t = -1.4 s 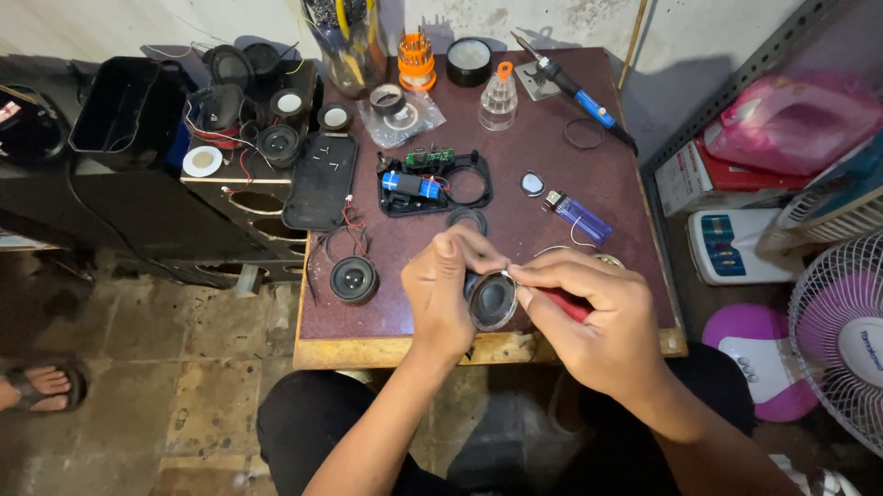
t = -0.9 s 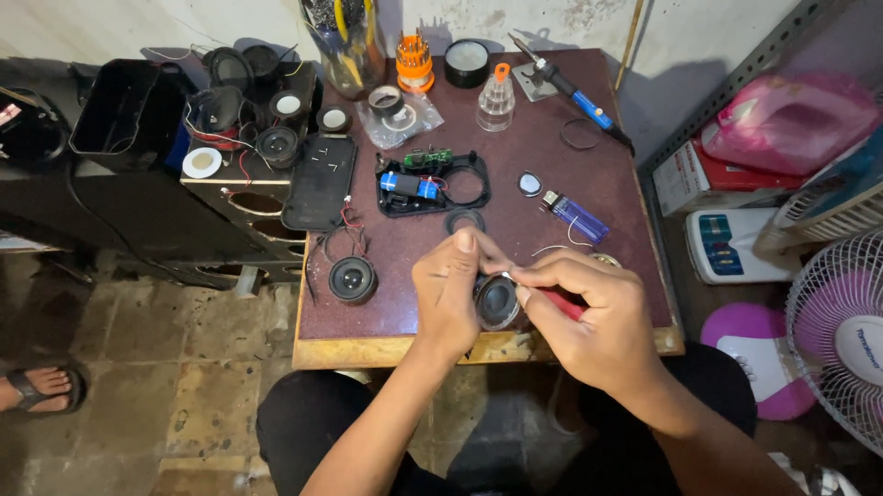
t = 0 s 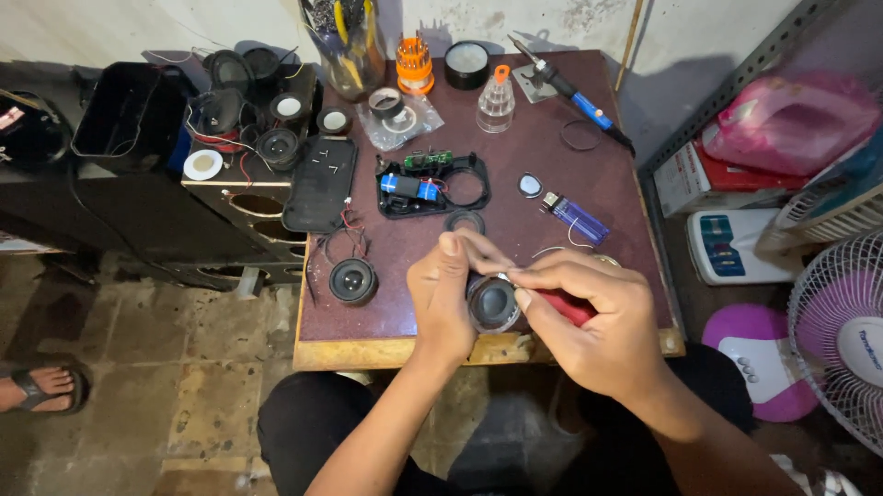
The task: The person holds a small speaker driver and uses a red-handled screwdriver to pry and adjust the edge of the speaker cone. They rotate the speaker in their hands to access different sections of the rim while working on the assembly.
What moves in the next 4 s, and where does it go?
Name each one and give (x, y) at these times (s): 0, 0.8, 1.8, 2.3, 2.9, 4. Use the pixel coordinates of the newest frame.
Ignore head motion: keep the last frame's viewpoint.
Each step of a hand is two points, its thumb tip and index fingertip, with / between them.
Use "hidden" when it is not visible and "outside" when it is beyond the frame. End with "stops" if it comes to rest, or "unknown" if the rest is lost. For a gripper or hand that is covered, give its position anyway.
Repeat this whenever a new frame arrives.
small silver-rimmed speaker driver: (493, 303) (498, 307) (497, 305) (500, 309) (498, 311) (509, 318)
left hand: (448, 228)/(501, 274) (478, 231)/(514, 281) (471, 229)/(512, 280) (489, 230)/(514, 284) (488, 231)/(509, 291) (501, 236)/(524, 277)
right hand: (525, 288)/(509, 287) (528, 293)/(512, 291) (537, 289)/(515, 291) (534, 291)/(514, 293) (533, 290)/(513, 292) (514, 294)/(529, 287)

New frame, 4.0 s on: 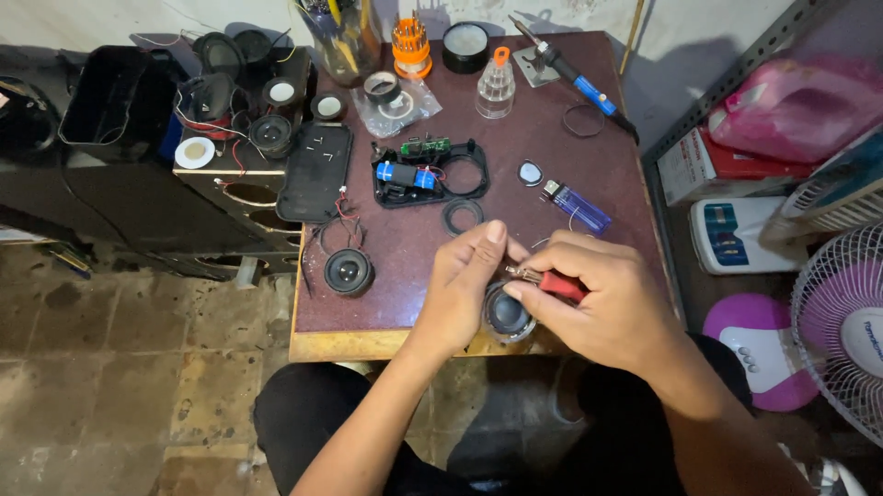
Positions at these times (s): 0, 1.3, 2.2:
small silver-rimmed speaker driver: (508, 311) (454, 270) (445, 275)
red-handled screwdriver: (555, 284) (495, 280) (517, 272)
left hand: (500, 227)/(524, 270) (460, 238)/(462, 239) (496, 316)/(442, 252)
right hand: (513, 287)/(528, 280) (482, 290)/(487, 269) (502, 272)/(505, 254)

